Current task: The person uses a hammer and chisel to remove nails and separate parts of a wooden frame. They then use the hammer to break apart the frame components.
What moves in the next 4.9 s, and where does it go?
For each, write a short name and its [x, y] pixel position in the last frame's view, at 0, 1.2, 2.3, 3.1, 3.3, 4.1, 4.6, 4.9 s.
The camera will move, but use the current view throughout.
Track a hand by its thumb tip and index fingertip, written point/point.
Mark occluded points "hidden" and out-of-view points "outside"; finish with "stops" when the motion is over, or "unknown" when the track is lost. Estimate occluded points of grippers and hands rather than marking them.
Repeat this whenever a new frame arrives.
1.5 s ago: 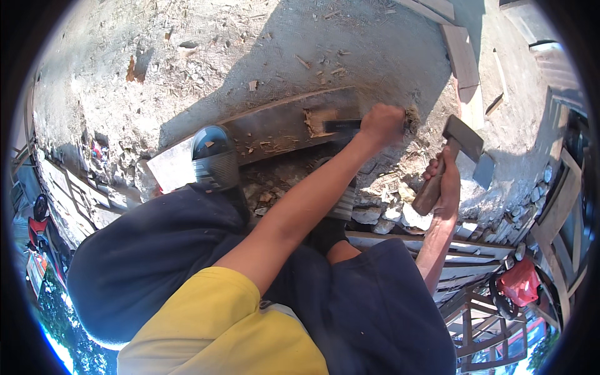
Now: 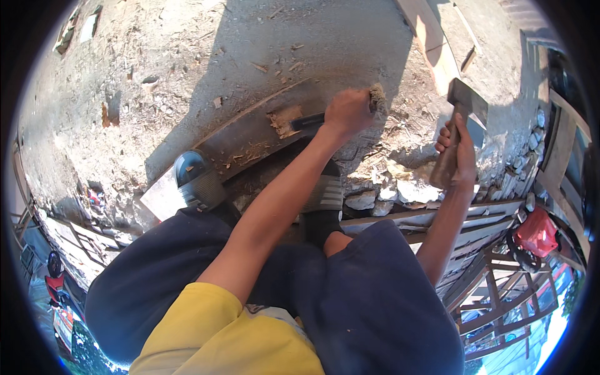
wooden-handled hatchet hammer: [458, 122] [408, 141] [399, 137] [426, 132] [471, 125] [409, 139] [399, 137] [485, 124]
left hand: [370, 107]/[365, 99] [362, 111]/[356, 99] [363, 109]/[355, 99] [362, 107]/[358, 99] [365, 109]/[360, 102] [362, 108]/[357, 104] [356, 110]/[357, 103] [357, 109]/[354, 105]
right hand: [458, 114]/[448, 122] [396, 138]/[394, 150] [401, 132]/[396, 145] [428, 126]/[419, 140] [475, 111]/[463, 119] [414, 133]/[406, 148] [394, 135]/[393, 151] [490, 117]/[475, 121]

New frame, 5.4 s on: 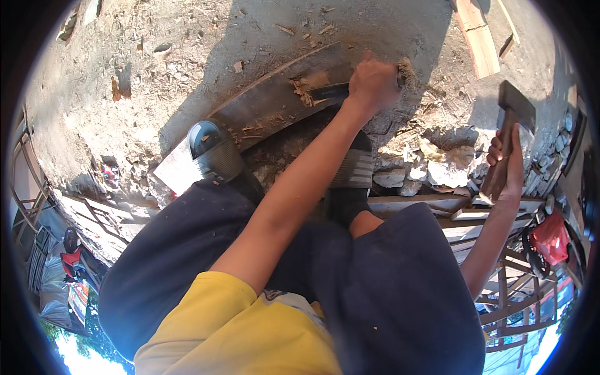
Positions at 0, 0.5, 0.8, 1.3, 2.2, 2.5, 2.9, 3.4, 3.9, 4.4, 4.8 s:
wooden-handled hatchet hammer: [507, 131] [485, 130] [448, 113] [516, 132] [424, 133] [416, 138] [411, 136] [410, 138] [416, 140] [438, 145] [460, 117]
steel chisel with frayed handle: [359, 87] [355, 85] [353, 84] [360, 83] [357, 79] [350, 85] [190, 84] [357, 72] [375, 69] [380, 64] [378, 65]
left hand: [393, 79]/[388, 75] [393, 83]/[387, 74] [394, 83]/[387, 73] [396, 87]/[388, 77] [389, 80]/[385, 70] [388, 94]/[382, 77] [175, 43]/[180, 54] [407, 77]/[399, 60] [423, 90]/[412, 70] [421, 74]/[416, 65] [418, 65]/[411, 62]
right hand: [514, 124]/[500, 133] [491, 124]/[475, 139] [464, 100]/[448, 113] [524, 118]/[509, 122] [424, 123]/[416, 142] [420, 129]/[407, 143] [414, 127]/[401, 139] [414, 128]/[400, 139] [414, 139]/[406, 145] [429, 147]/[429, 151] [449, 130]/[451, 129]

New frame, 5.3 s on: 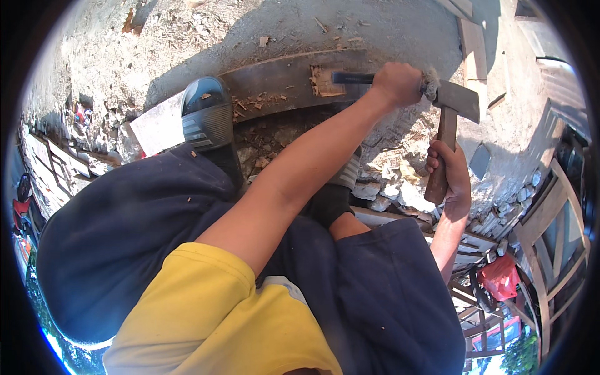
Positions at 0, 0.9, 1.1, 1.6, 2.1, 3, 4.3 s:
wooden-handled hatchet hammer: [447, 129] [480, 133] [447, 128] [439, 128] [472, 132] [392, 143] [413, 155]
steel chisel with frayed handle: [383, 81] [378, 79] [378, 81] [371, 81] [371, 80] [250, 33] [385, 85]
left hand: [416, 90]/[412, 86] [410, 87]/[406, 83] [412, 89]/[406, 86] [410, 90]/[405, 86] [403, 88]/[400, 83] [294, 17]/[274, 26] [422, 112]/[419, 100]
right hand: [440, 139]/[439, 139] [473, 128]/[471, 132] [434, 141]/[434, 140] [432, 139]/[432, 139] [460, 132]/[460, 136] [379, 144]/[379, 147] [406, 154]/[406, 157]

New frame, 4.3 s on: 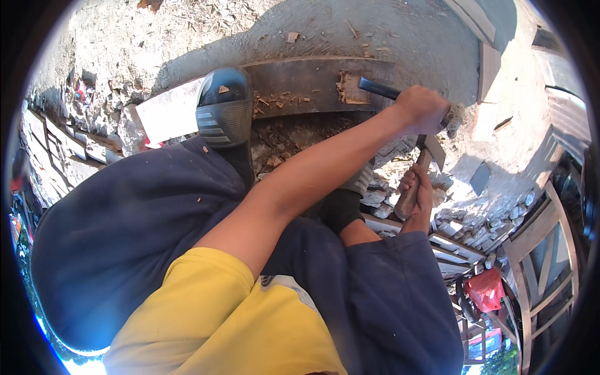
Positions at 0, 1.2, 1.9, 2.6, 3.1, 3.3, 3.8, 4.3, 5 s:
wooden-handled hatchet hammer: [422, 167] [477, 154] [489, 154] [462, 145] [463, 141] [492, 153] [483, 153] [485, 158] [492, 151]
steel chisel with frayed handle: [405, 97] [400, 91] [400, 93] [398, 87] [397, 88] [396, 87] [394, 87] stops
left hand: [437, 128]/[435, 116] [437, 103]/[428, 100] [430, 108]/[425, 105] [428, 100]/[423, 96] [422, 100]/[421, 97] [424, 101]/[420, 98] [423, 98]/[418, 94] [416, 100]/[415, 96] [416, 102]/[413, 96]
right hand: [415, 166]/[414, 168] [481, 157]/[466, 163] [496, 151]/[483, 156] [469, 146]/[456, 153] [468, 142]/[455, 150] [495, 151]/[483, 155] [486, 151]/[475, 156] [488, 156]/[478, 161] [493, 142]/[482, 147]

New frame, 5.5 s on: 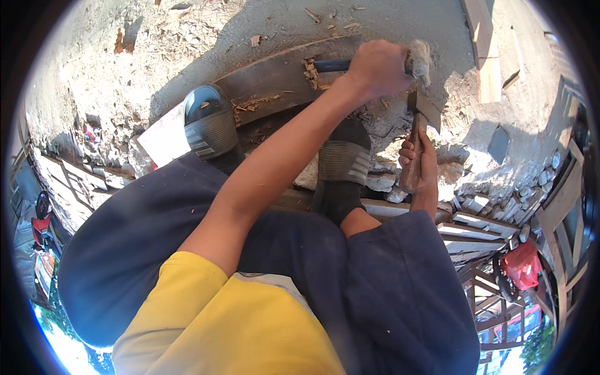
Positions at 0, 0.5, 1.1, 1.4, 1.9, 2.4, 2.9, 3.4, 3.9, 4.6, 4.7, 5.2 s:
wooden-handled hatchet hammer: [418, 131] [408, 134] [409, 137] [411, 137] [484, 149] [484, 149] [495, 141] [492, 138] [491, 132] [488, 125] [446, 119] [464, 120]
steel chisel with frayed handle: [366, 65] [329, 37] [384, 77] [385, 79] [386, 76] [384, 74] [382, 72] [383, 73] [381, 71] [377, 71] stops
left hand: [406, 69]/[401, 60] [376, 17]/[368, 21] [427, 96]/[419, 78] [425, 98]/[421, 84] [422, 90]/[419, 83] [425, 80]/[417, 80] [418, 81]/[413, 76] [417, 79]/[412, 76] [414, 80]/[410, 74] [413, 75]/[408, 70] stops
right hand: [424, 128]/[410, 136] [411, 130]/[396, 137] [412, 133]/[396, 139] [415, 131]/[399, 136] [483, 144]/[470, 149] [485, 147]/[471, 151] [492, 141]/[480, 145] [490, 134]/[479, 140] [489, 128]/[480, 137] [474, 119]/[474, 125] [443, 131]/[444, 133] [454, 125]/[454, 128]

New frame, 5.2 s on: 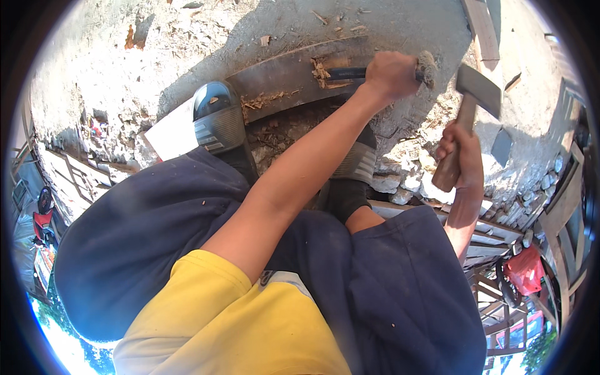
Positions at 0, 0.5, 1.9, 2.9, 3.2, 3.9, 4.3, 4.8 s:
wooden-handled hatchet hammer: [465, 117] [409, 139] [400, 141] [413, 142] [481, 159] [475, 136] [504, 142] [485, 129]
steel chisel with frayed handle: [377, 72] [302, 31] [345, 49] [390, 81] [395, 79] [385, 77] [382, 74] [381, 74]
left hand: [415, 77]/[409, 68] [314, 0]/[299, 15] [368, 23]/[361, 25] [426, 102]/[422, 88] [431, 88]/[425, 82] [423, 87]/[418, 81] [422, 81]/[417, 78] [420, 81]/[414, 78]
right hand: [456, 122]/[456, 126] [398, 144]/[397, 147] [387, 146]/[386, 147] [405, 147]/[405, 150] [479, 150]/[466, 156] [474, 136]/[463, 145] [501, 140]/[486, 146] [484, 125]/[472, 136]

